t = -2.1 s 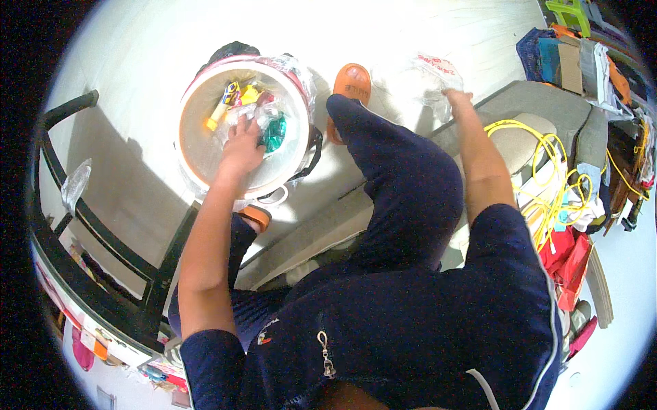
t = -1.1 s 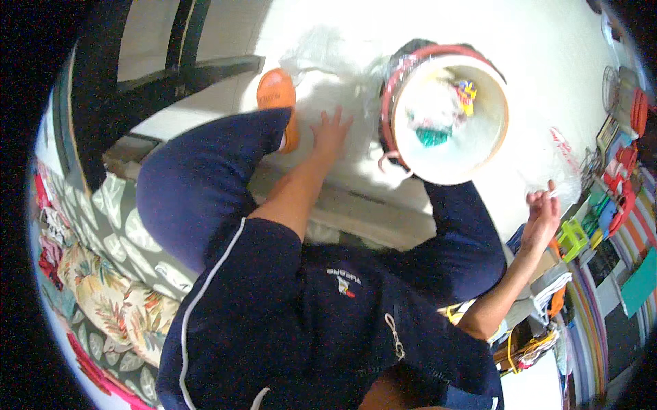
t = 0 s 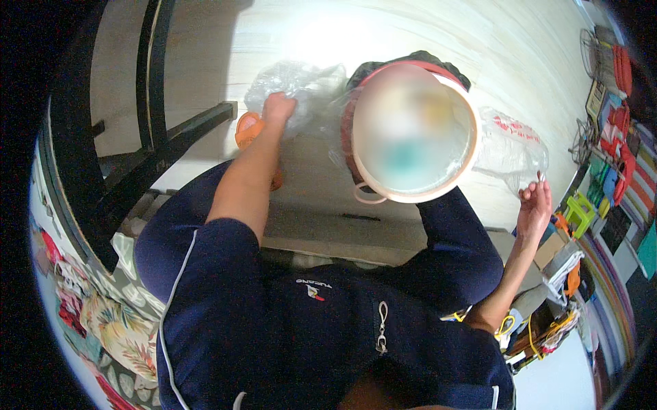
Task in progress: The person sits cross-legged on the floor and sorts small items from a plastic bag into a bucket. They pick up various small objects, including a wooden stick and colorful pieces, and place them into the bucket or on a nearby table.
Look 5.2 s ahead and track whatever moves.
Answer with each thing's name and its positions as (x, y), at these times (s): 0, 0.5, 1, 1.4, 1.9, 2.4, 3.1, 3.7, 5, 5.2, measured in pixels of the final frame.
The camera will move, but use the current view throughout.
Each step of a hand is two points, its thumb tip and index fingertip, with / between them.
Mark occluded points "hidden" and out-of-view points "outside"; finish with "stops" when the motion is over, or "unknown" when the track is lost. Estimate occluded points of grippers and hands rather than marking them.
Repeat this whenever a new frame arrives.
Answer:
clear plastic bag with red print: (510, 147) (596, 208) (487, 203) (445, 162) (422, 113) (416, 111) (424, 103) (362, 201) stops
plain clear plastic bag: (293, 90) (289, 41) (412, 137) (384, 132) (401, 107) (394, 136) hidden hidden hidden hidden
light gray scrap: hidden (57, 225) (57, 225) (57, 225) (57, 225) (57, 225) (57, 225) (57, 225) (66, 179) (67, 181)
left hand: (291, 100)/(284, 101) (243, 63)/(254, 47) (404, 124)/(400, 89) (379, 129)/(389, 115) (400, 101)/(400, 89) (382, 138)/(388, 108) (371, 204)/(383, 180) (111, 277)/(106, 266) (66, 191)/(61, 183) (66, 191)/(61, 185)
right hand: (540, 185)/(539, 176) (570, 254)/(563, 245) (442, 188)/(426, 172) (374, 204)/(376, 185) (398, 115)/(422, 107) (404, 117)/(410, 106) (403, 115)/(423, 91) (151, 146)/(144, 120) (54, 133)/(62, 110) unknown

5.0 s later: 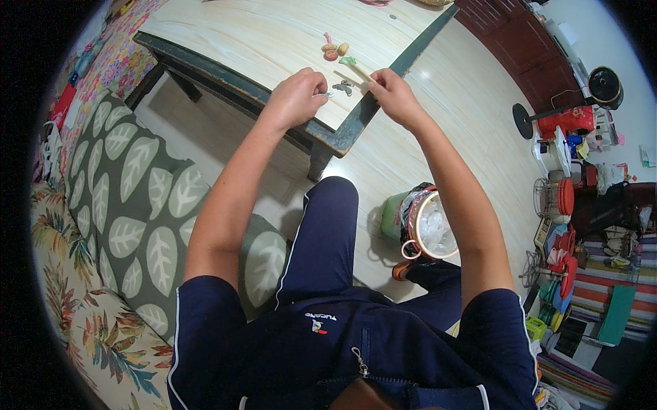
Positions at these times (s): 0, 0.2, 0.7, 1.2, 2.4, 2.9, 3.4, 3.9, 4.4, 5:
pair of pale wooden sticks: (359, 71) (375, 72) (331, 84) (305, 124) (315, 129) (312, 129) (307, 113) (311, 112) (312, 116) (313, 124)
light gray scrap: (327, 94) (325, 96) (312, 109) (310, 106) (318, 114) (314, 117) (314, 101) (317, 99) (314, 103) hidden
dark gray scrap: (342, 88) (342, 88) hidden hidden (331, 92) (317, 112) (317, 97) (320, 96) hidden hidden
small green piece: (347, 60) (347, 60) (347, 60) (347, 60) (347, 60) (345, 62) (304, 93) (312, 92) (315, 92) (314, 101)
small pink piece: (327, 38) (327, 38) (327, 38) (327, 38) (327, 38) (327, 38) (327, 38) (325, 71) (323, 105) (314, 110)
left hand: (323, 97)/(319, 89) (321, 97)/(318, 89) (291, 95)/(308, 92) (291, 97)/(304, 88) (301, 103)/(315, 89) (298, 102)/(313, 95) (290, 88)/(307, 76) (293, 87)/(311, 74) (298, 87)/(311, 79) (299, 90)/(311, 94)
right hand: (369, 82)/(371, 82) (379, 87)/(370, 88) (343, 96)/(341, 91) (339, 96)/(341, 84) (335, 95)/(340, 94) (349, 64)/(359, 57) (337, 53)/(335, 54) (330, 30)/(342, 33) (340, 38)/(347, 30) (329, 53)/(344, 48)

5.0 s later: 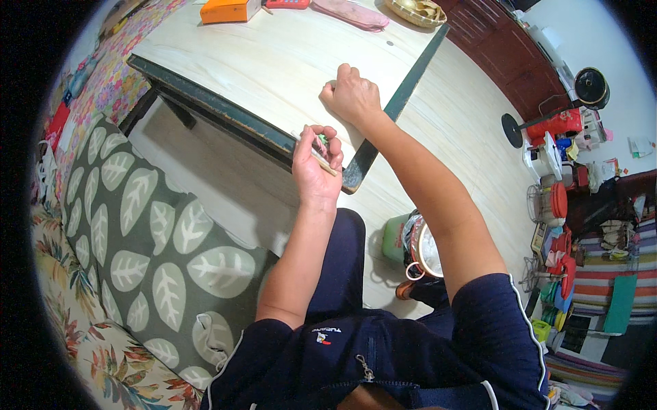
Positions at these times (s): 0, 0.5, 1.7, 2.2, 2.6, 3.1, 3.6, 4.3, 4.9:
pair of pale wooden sticks: (322, 163) (324, 163) hidden (407, 224) (437, 235) (440, 238) (449, 247) (450, 244) (465, 254)
small green piece: (321, 138) (322, 140) hidden hidden (450, 251) hidden hidden hidden hidden
pair of tan nuts: hidden hidden hidden (407, 229) (428, 251) (430, 253) (438, 264) (435, 261) (444, 273)
small red balm tin: hidden hidden hidden (462, 231) (459, 239) (460, 244) (464, 255) (468, 253) (482, 264)
round red tin lid: hidden hidden hidden (462, 230) (459, 238) (461, 244) (466, 256) (476, 253) (493, 263)
left hand: (306, 128)/(318, 131) (305, 128)/(320, 130) (424, 215)/(438, 221) (418, 208)/(421, 226) (453, 233)/(456, 244) (460, 240)/(460, 244) (466, 254)/(464, 257) (464, 249)/(471, 251) (483, 261)/(486, 264)
right hand: (331, 85)/(345, 79) (358, 71)/(351, 81) (429, 239)/(428, 235) (484, 223)/(456, 226) (481, 224)/(449, 228) (465, 251)/(473, 235) (466, 267)/(473, 253) (472, 262)/(478, 245) (489, 273)/(493, 253)

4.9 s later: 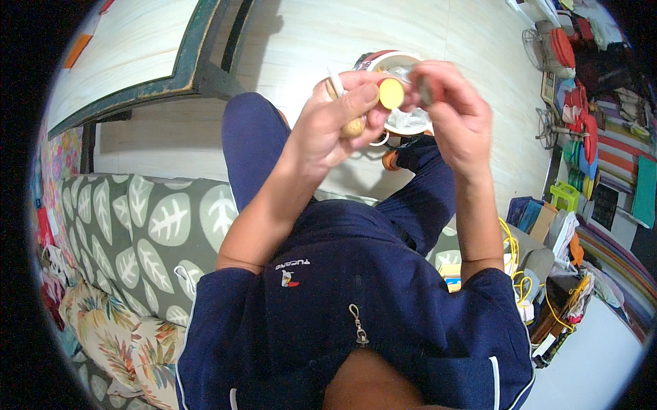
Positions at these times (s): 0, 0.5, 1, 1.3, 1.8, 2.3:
pair of pale wooden sticks: (335, 85) (335, 197) (338, 99) (341, 95) (345, 94) hidden
pair of tan nuts: (352, 127) (356, 137) (360, 147) (361, 141) (363, 127) (377, 93)
small red balm tin: (391, 93) (477, 337) (399, 112) (397, 108) (389, 98) hidden
round red tin lid: (426, 90) (495, 102) (411, 115) (404, 109) (393, 98) hidden
left hand: (374, 86)/(402, 91) (430, 207)/(465, 187) (386, 101)/(407, 102) (387, 97)/(405, 106) (379, 91)/(394, 104) (390, 76)/(391, 85)
right hand: (418, 108)/(414, 71) (520, 130)/(470, 61) (410, 132)/(414, 88) (404, 127)/(407, 85) (394, 113)/(396, 86) (397, 83)/(399, 73)

